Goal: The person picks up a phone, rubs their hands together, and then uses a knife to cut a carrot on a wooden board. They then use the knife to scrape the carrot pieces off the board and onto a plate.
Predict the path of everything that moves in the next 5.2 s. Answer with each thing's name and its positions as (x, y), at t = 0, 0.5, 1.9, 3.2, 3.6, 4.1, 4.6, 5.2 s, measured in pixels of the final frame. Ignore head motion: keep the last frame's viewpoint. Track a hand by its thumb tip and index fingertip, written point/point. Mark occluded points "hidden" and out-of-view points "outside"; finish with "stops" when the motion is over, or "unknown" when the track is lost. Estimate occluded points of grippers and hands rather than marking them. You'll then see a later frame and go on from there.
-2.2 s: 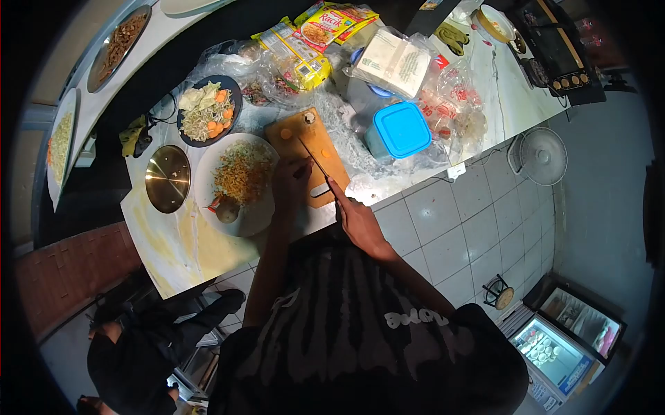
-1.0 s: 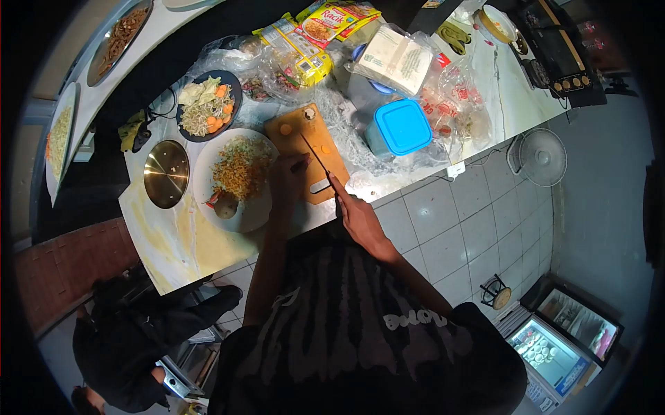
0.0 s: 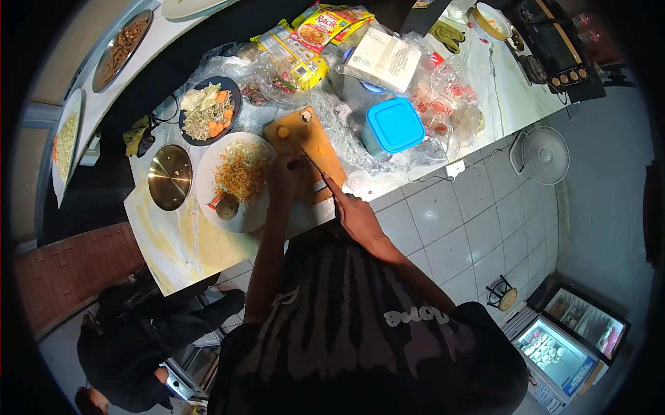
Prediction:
kitchen knife with dark handle: (320, 172) (319, 175) (318, 173) (318, 173) (317, 174) (316, 174) (317, 169) (336, 167)
left hand: (304, 158)/(302, 155) (299, 159)/(298, 156) (298, 159)/(296, 157) (298, 156)/(293, 151) (298, 158)/(296, 154) (293, 156)/(289, 151) (301, 161)/(293, 155) (308, 160)/(311, 143)
right hand: (339, 199)/(331, 172) (337, 201)/(330, 174) (335, 198)/(327, 172) (337, 199)/(329, 172) (334, 200)/(327, 172) (333, 198)/(327, 174) (333, 195)/(325, 169) (349, 185)/(346, 163)

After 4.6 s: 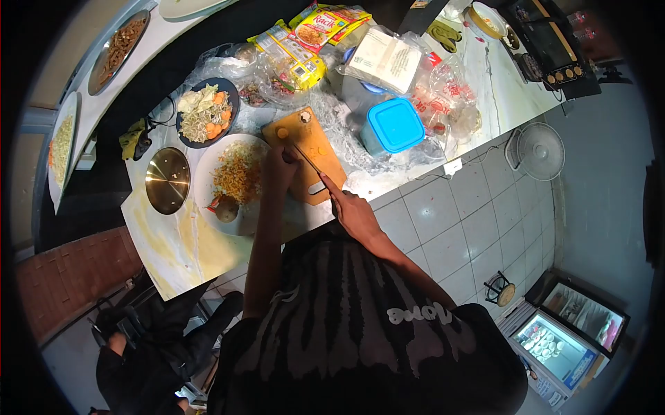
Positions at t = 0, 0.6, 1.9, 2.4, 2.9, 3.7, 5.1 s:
kitchen knife with dark handle: (317, 170) (337, 167) (336, 171) (331, 176) (331, 177) (325, 175) (320, 165)
left hand: (300, 162)/(292, 156) (307, 160)/(311, 144) (310, 156)/(307, 149) (307, 159)/(301, 148) (308, 159)/(305, 151) (306, 158)/(303, 154) (300, 165)/(294, 156)
right hand: (334, 195)/(325, 170) (350, 186)/(346, 163) (356, 196)/(350, 175) (352, 199)/(345, 177) (350, 200)/(343, 175) (344, 202)/(337, 176) (339, 188)/(334, 164)

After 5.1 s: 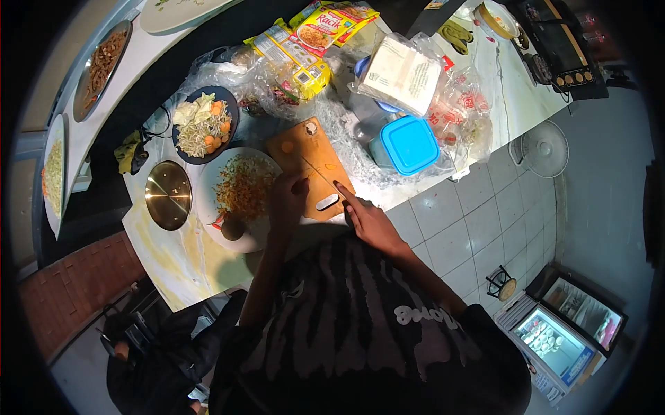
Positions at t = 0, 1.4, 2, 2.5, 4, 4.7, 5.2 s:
kitchen knife with dark handle: (328, 183) (321, 184) (329, 185) (334, 192) (351, 199) (347, 200) (342, 202)
left hand: (307, 180)/(301, 170) (307, 177)/(303, 175) (305, 182)/(305, 170) (309, 176)/(306, 168) stops
right hand: (349, 206)/(343, 181) (350, 210)/(333, 184) (358, 210)/(341, 186) (360, 213)/(345, 192) (374, 223)/(369, 199) (366, 220)/(360, 199) (363, 219)/(355, 199)

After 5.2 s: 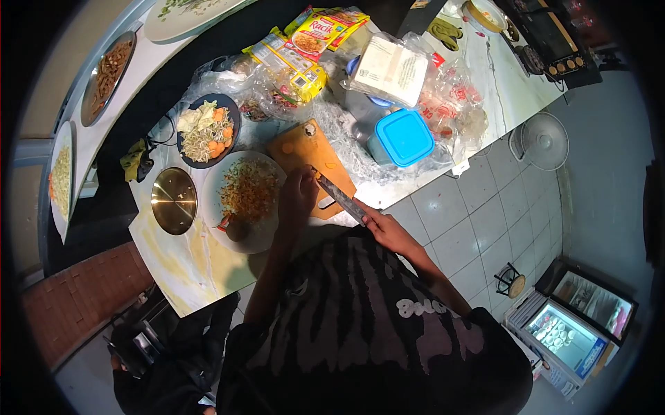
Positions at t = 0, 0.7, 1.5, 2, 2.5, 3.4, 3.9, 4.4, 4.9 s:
kitchen knife with dark handle: (343, 199) (305, 210) (340, 202) (295, 214) (361, 168) (352, 187) (370, 195) (355, 185) (345, 181)
bunch of carrot pieces: (315, 173) (257, 198) (306, 186) (243, 202) hidden hidden hidden hidden hidden
round carrot slice: (328, 166) (328, 166) (328, 166) (328, 166) (331, 162) (317, 171) (314, 170) (312, 176) (315, 171)
left hand: (314, 179)/(311, 169) (282, 212)/(246, 195) (302, 180)/(300, 180) (242, 205)/(237, 196) (330, 173)/(328, 164) (320, 178)/(317, 170) stops
right hand: (364, 215)/(356, 196) (335, 218)/(320, 202) (360, 220)/(352, 201) (323, 220)/(309, 206) (375, 201)/(371, 170) (368, 217)/(362, 203) (389, 226)/(384, 206) (376, 213)/(372, 193) (362, 211)/(359, 191)

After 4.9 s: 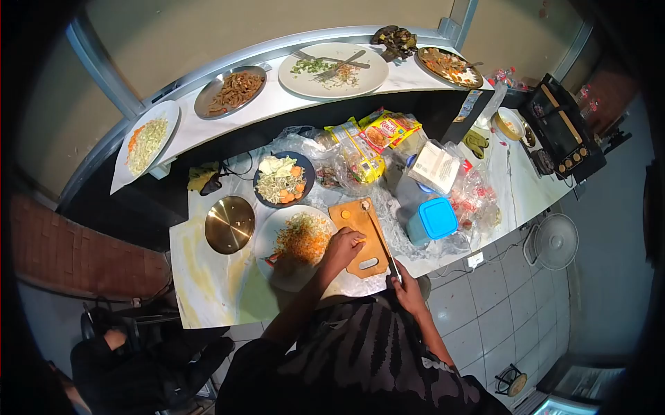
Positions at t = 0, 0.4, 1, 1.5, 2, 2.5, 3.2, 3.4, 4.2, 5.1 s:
kitchen knife with dark handle: (386, 249) (383, 250) (383, 253) (386, 253) (375, 258) stops
right hand: (394, 275)/(394, 259) (394, 277)/(394, 260) (394, 284)/(393, 265) (399, 282)/(398, 264) (387, 290)/(385, 270) (383, 296)/(383, 270) (386, 292)/(386, 266) stops

